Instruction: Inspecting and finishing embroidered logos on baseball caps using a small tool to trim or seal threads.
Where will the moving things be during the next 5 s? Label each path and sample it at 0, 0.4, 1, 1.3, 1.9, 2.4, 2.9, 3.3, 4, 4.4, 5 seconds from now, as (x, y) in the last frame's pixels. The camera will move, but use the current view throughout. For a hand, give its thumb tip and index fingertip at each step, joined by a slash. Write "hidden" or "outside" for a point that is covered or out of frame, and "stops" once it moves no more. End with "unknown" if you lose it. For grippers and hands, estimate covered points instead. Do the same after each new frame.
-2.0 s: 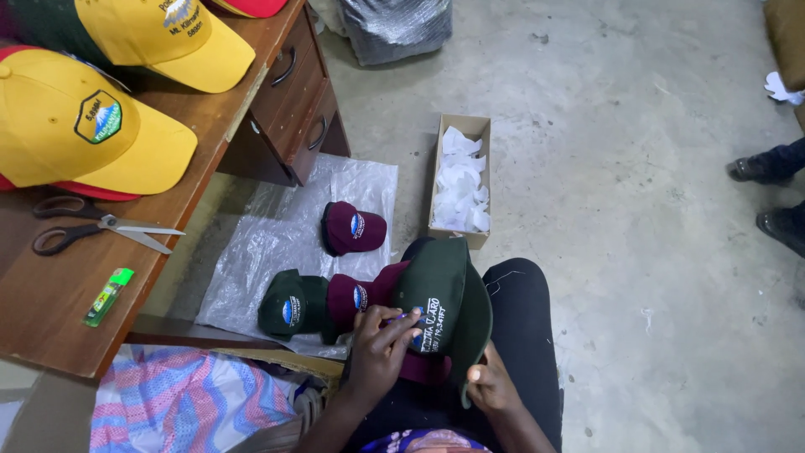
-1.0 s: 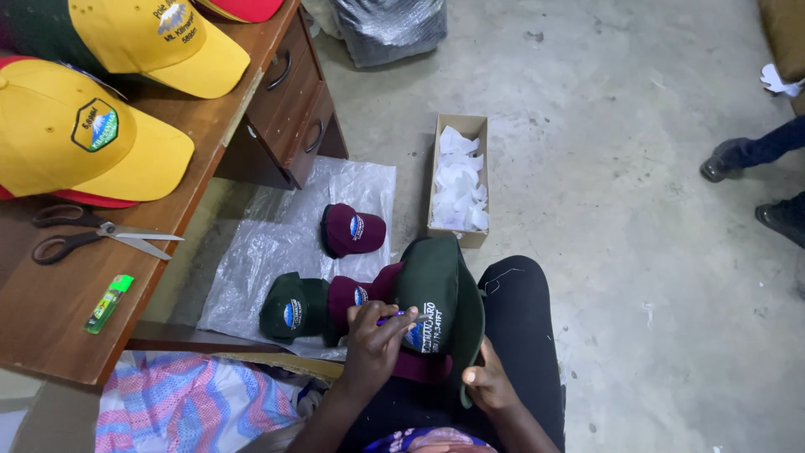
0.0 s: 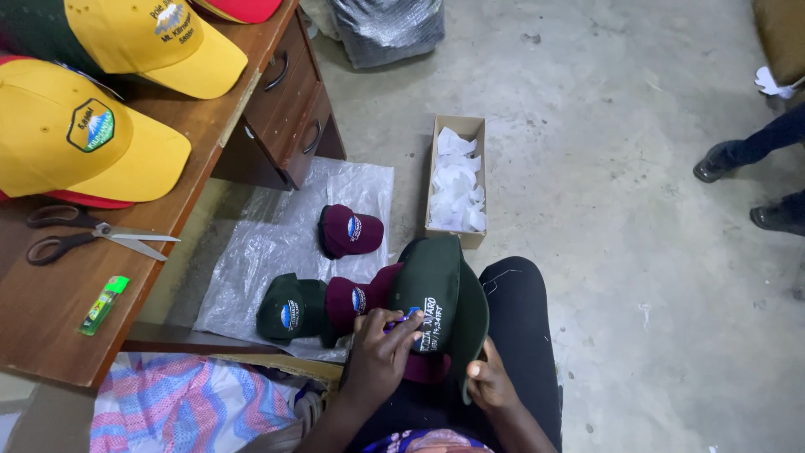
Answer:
right hand: (467, 364)/(454, 318) (468, 364)/(461, 322) (464, 367)/(465, 308) (463, 366)/(466, 305) stops

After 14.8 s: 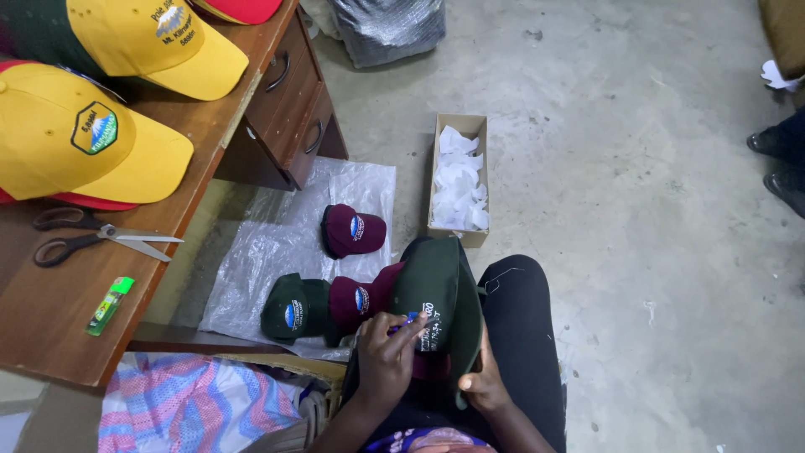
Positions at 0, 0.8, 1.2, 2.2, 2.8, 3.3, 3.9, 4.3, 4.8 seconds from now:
dark green embroidered cap: (438, 306) (438, 307) (446, 294) (435, 312) (436, 319) (437, 317) (425, 328) stops
purple thread snips: (401, 326) (390, 314) (400, 315) (385, 335) hidden hidden hidden hidden (395, 346)
left hand: (417, 330)/(426, 315) (409, 316)/(416, 298) (411, 313)/(409, 287) (402, 347)/(408, 328) (390, 345)/(397, 323) (412, 391)/(418, 397) (420, 358)/(420, 319) (411, 363)/(417, 331) (412, 361)/(417, 337)
right hand: (460, 381)/(466, 303) (461, 376)/(466, 300) (477, 348)/(457, 310) (485, 295)/(440, 285) (486, 311)/(450, 295) (487, 329)/(446, 326) (469, 306)/(424, 308) (460, 310)/(418, 311) (457, 313)/(421, 312)

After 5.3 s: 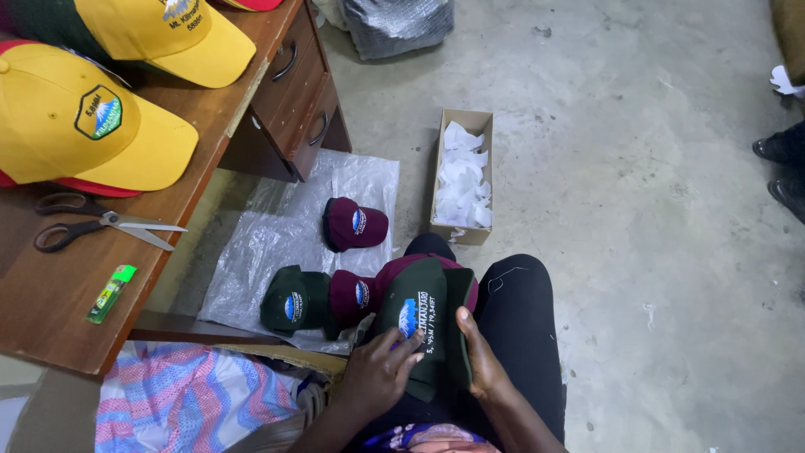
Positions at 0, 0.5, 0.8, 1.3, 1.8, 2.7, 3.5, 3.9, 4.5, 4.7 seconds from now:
dark green embroidered cap: (424, 323) (424, 325) (423, 325) (425, 325) (425, 325) (426, 325) (426, 325) (449, 323) (467, 287) (458, 291)
purple thread snips: hidden hidden hidden hidden hidden hidden (395, 362) (266, 339) (67, 305) (67, 305)
green lighter: (112, 293) (112, 293) (112, 293) (112, 293) (112, 293) (112, 293) (112, 293) (112, 293) (118, 288) (199, 298)
left hand: (418, 356)/(423, 332) (414, 355)/(422, 333) (412, 356)/(422, 334) (409, 349)/(423, 333) (413, 351)/(422, 333) (421, 359)/(430, 346) (410, 358)/(415, 337) (147, 281)/(163, 283) (145, 287)/(120, 268) (213, 301)/(213, 297)
right hand: (461, 308)/(423, 307) (462, 307)/(420, 308) (462, 308)/(420, 307) (464, 308)/(422, 304) (465, 308)/(420, 313) (462, 307)/(416, 314) (471, 309)/(431, 310) (507, 338)/(487, 314) (456, 363)/(462, 327) (455, 366)/(455, 328)

